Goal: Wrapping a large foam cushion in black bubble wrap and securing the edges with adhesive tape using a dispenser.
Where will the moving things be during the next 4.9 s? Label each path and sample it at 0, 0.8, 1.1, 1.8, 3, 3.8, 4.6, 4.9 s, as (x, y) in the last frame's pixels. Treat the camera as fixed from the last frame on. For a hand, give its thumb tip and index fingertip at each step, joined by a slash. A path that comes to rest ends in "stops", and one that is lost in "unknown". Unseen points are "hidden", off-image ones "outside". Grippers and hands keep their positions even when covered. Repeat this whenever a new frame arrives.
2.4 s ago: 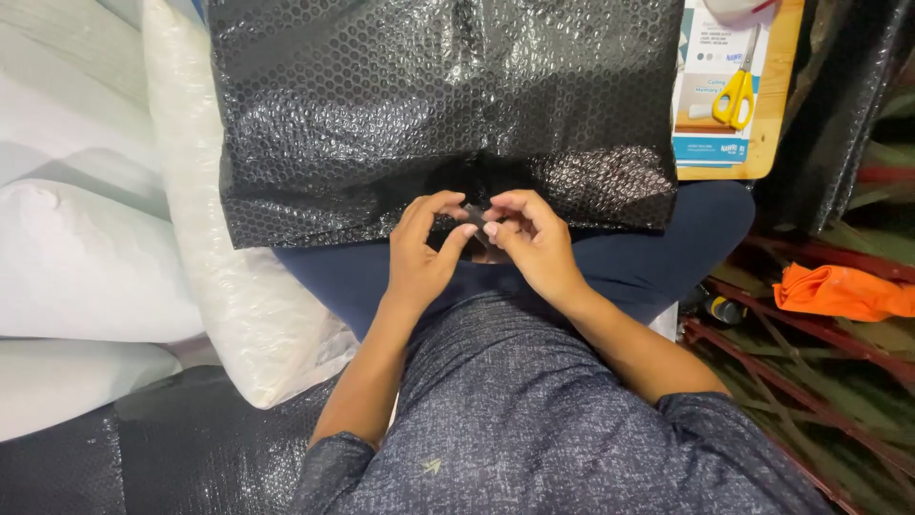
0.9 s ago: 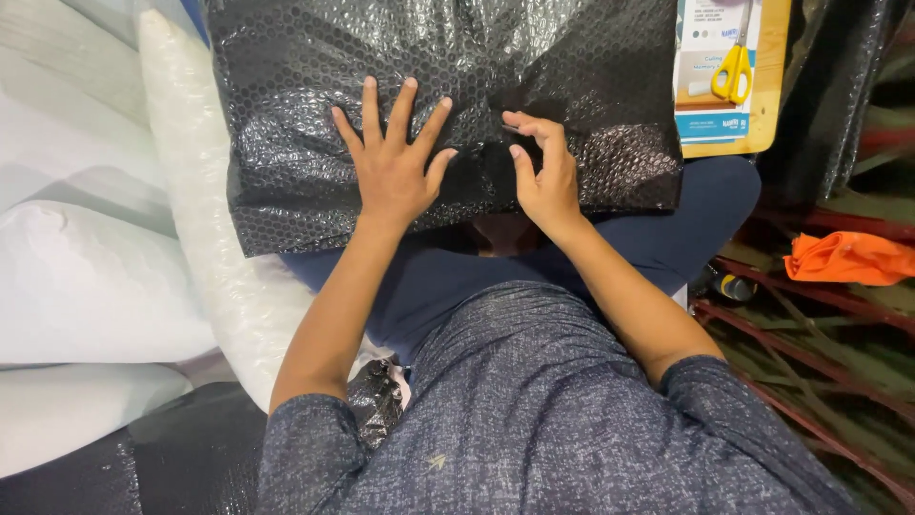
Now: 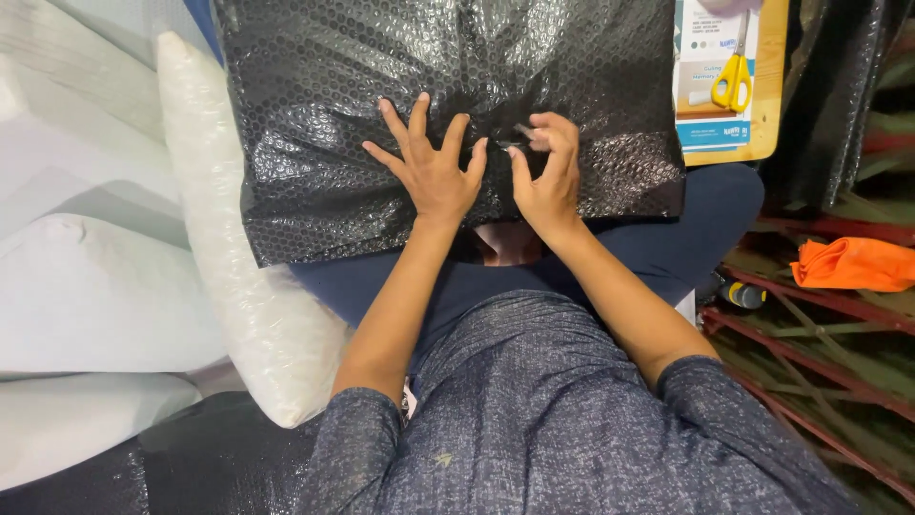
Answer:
small piece of clear tape: (523, 133) (534, 107) (532, 116) (489, 135) (492, 124) hidden hidden hidden
left hand: (480, 138)/(466, 118) (480, 134)/(485, 116) (479, 138)/(481, 116) (478, 139)/(471, 110) stops
right hand: (515, 151)/(536, 130) (506, 124)/(538, 111) (509, 133)/(539, 121) (496, 140)/(502, 135) (486, 125)/(501, 129) (482, 179)/(478, 148) (501, 171)/(481, 143) (493, 182)/(486, 145)

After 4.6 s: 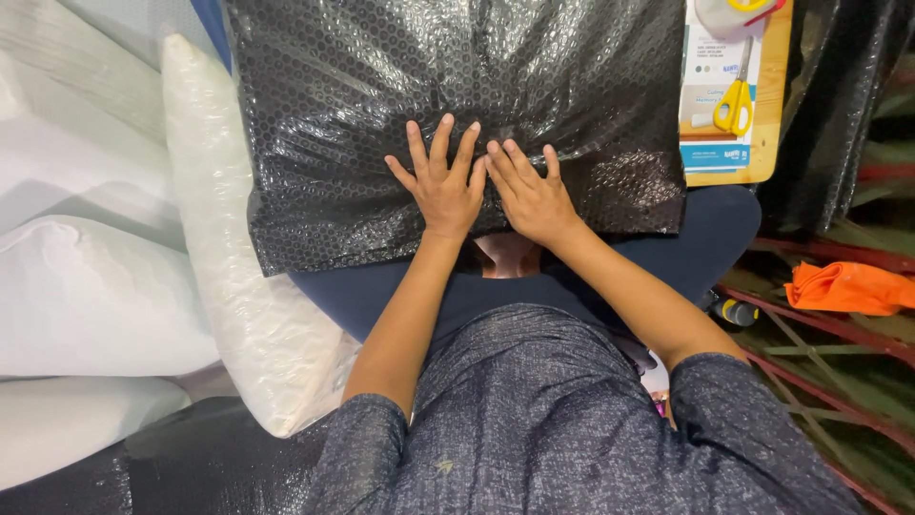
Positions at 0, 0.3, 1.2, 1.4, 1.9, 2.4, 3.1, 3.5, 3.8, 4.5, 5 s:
cushion wrapped in black bubble wrap: (457, 100) (457, 100) (448, 45) (454, 52) (446, 110) (452, 127) (426, 166) stops
yellow, red and green tape dispenser: (738, 13) (738, 13) (738, 13) (738, 13) (738, 13) (738, 13) (738, 13) outside outside (537, 239) (511, 313)
left hand: (483, 150)/(477, 125) (484, 155)/(479, 126) (293, 137)/(234, 112) (269, 97)/(221, 90) (289, 175)/(234, 155) (367, 90)/(331, 22) (481, 15)/outside (461, 23)/outside (485, 99)/(490, 49) (500, 221)/(505, 157) (501, 293)/(495, 239)
right hand: (505, 182)/(487, 155) (497, 194)/(491, 157) (666, 72)/(709, 42) (634, 45)/(672, 28) (625, 148)/(660, 112) (596, 80)/(638, 11) (556, 32)/outside outside outside (541, 235)/(532, 214) (521, 270)/(519, 237)

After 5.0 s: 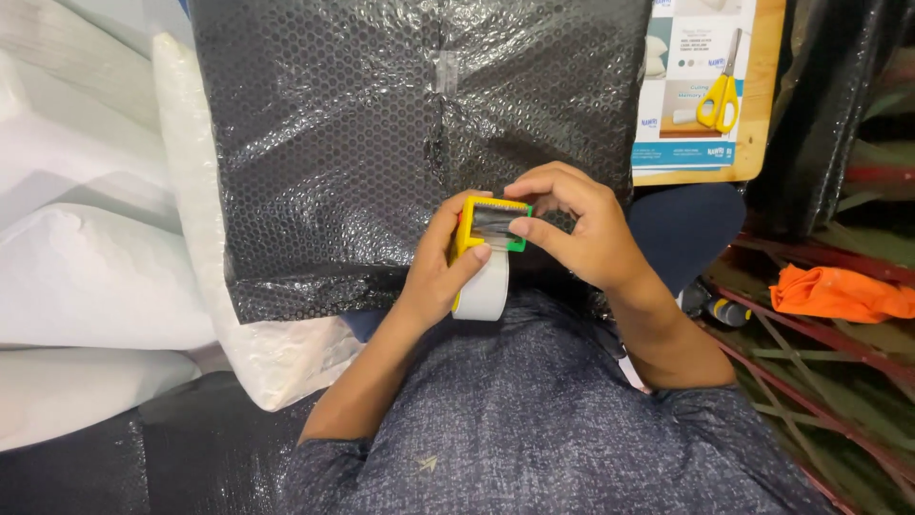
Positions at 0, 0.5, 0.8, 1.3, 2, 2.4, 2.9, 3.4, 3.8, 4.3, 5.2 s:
yellow, red and green tape dispenser: (486, 255) (484, 264) (485, 270) stops
left hand: (490, 245)/(487, 194) (487, 258)/(483, 208) (495, 288)/(487, 205) (493, 298)/(490, 213) (500, 286)/(482, 228) (502, 283)/(482, 227) (498, 277)/(479, 228) (487, 260)/(485, 227) stops
right hand: (511, 223)/(510, 190) (505, 231)/(509, 211) (508, 236)/(514, 219) (510, 245)/(515, 224) (514, 228)/(510, 227) (515, 226)/(510, 227) (522, 232)/(510, 231) (532, 215)/(516, 225) (509, 244)/(504, 206) (502, 248)/(492, 235) (505, 249)/(504, 217)

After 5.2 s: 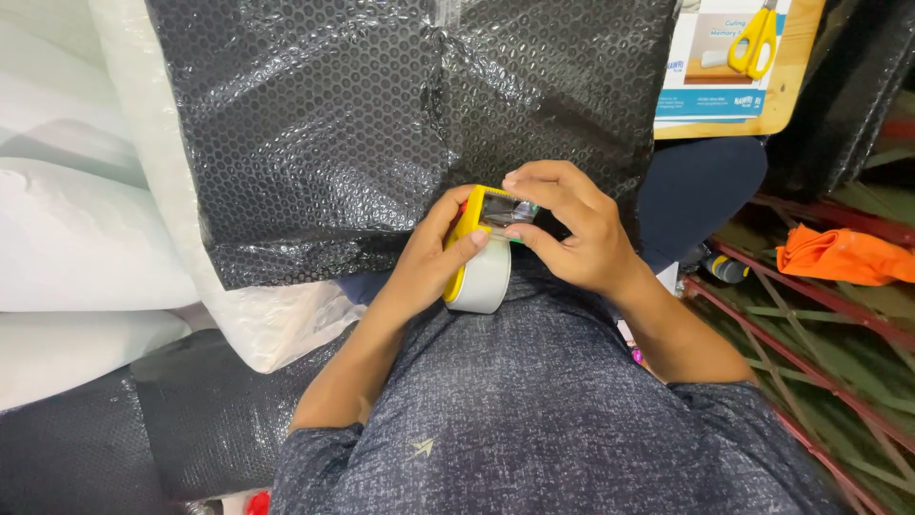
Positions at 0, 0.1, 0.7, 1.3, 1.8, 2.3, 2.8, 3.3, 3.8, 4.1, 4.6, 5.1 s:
yellow, red and green tape dispenser: (483, 249) (484, 249) (481, 247) (483, 248) (487, 247) (500, 244) (507, 244) (517, 235) (521, 226) (528, 217) (533, 202) (530, 175)
left hand: (489, 233)/(487, 189) (489, 234)/(487, 190) (486, 228)/(484, 186) (486, 228)/(493, 187) (486, 239)/(495, 174) (492, 211)/(512, 177) (498, 214)/(520, 181) (516, 202)/(535, 182) (530, 189)/(540, 172) (532, 195)/(543, 168) (548, 196)/(540, 168) (554, 186)/(537, 144)
right hand: (508, 224)/(508, 189) (508, 224)/(506, 204) (525, 262)/(520, 171) (509, 209)/(514, 210) (517, 198)/(525, 209) (523, 192)/(533, 205) (534, 184)/(546, 196) (547, 179)/(557, 189) (561, 157)/(566, 170) (561, 159)/(565, 170) (548, 165)/(560, 173) (539, 142)/(549, 148)

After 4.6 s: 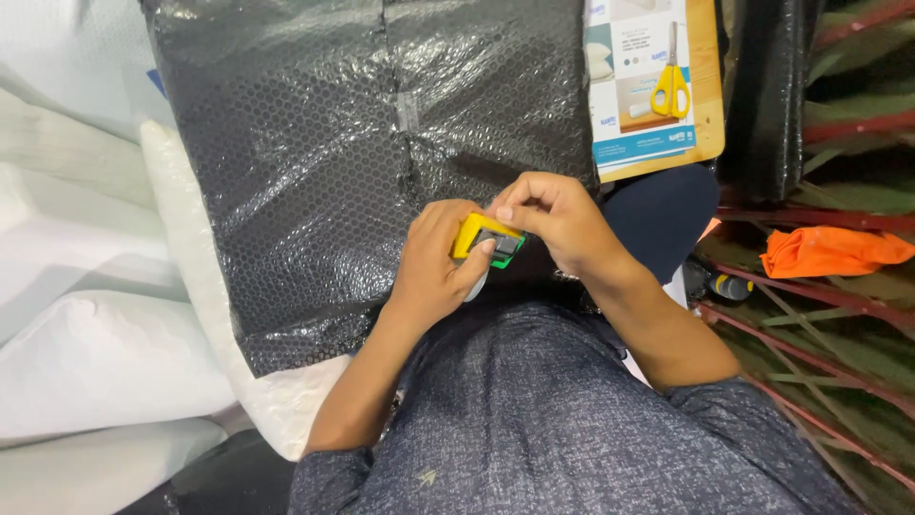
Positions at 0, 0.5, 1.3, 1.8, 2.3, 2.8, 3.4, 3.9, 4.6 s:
yellow, red and green tape dispenser: (486, 246) (483, 225) (465, 236) (472, 230) (471, 223) (472, 187) (546, 152) (579, 114) outside
left hand: (492, 238)/(484, 218) (496, 229)/(478, 200) (469, 220)/(474, 202) (483, 219)/(478, 192) (483, 228)/(469, 194) (442, 156)/(459, 133) (490, 97)/(520, 98) (481, 38)/(550, 62) (295, 240)/(284, 213)
right hand: (494, 215)/(505, 220) (483, 199)/(492, 202) (529, 212)/(493, 204) (483, 195)/(488, 207) (470, 193)/(475, 197) (579, 196)/(541, 183) (602, 193)/(555, 167) (642, 125)/(607, 128) outside

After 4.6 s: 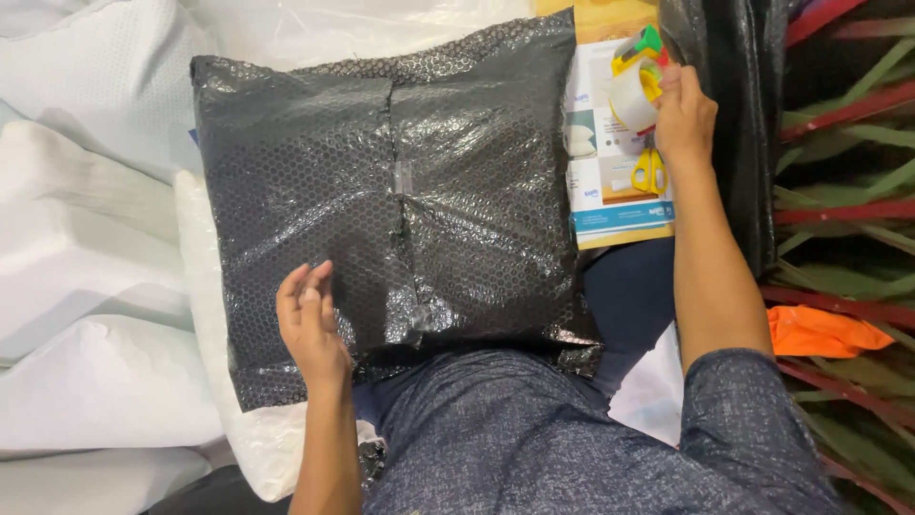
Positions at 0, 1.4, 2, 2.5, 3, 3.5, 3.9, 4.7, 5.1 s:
small piece of clear tape: hidden (475, 260) (434, 294) (439, 296) (443, 279) (428, 241) (433, 240) (471, 158) (435, 60)
left hand: (311, 295)/(305, 269) (472, 262)/(475, 259) (422, 290)/(402, 207) (436, 290)/(417, 227) (443, 276)/(440, 250) (411, 241)/(413, 236) (425, 250)/(421, 236) (369, 138)/(356, 106) (392, 118)/(379, 88)
right hand: (671, 79)/(662, 84) (471, 268)/(472, 223) (478, 264)/(450, 270) (450, 278)/(449, 278) (448, 272)/(450, 271) (458, 259)/(465, 223) (442, 245)/(443, 236) (477, 152)/(483, 146) (445, 60)/(447, 61)

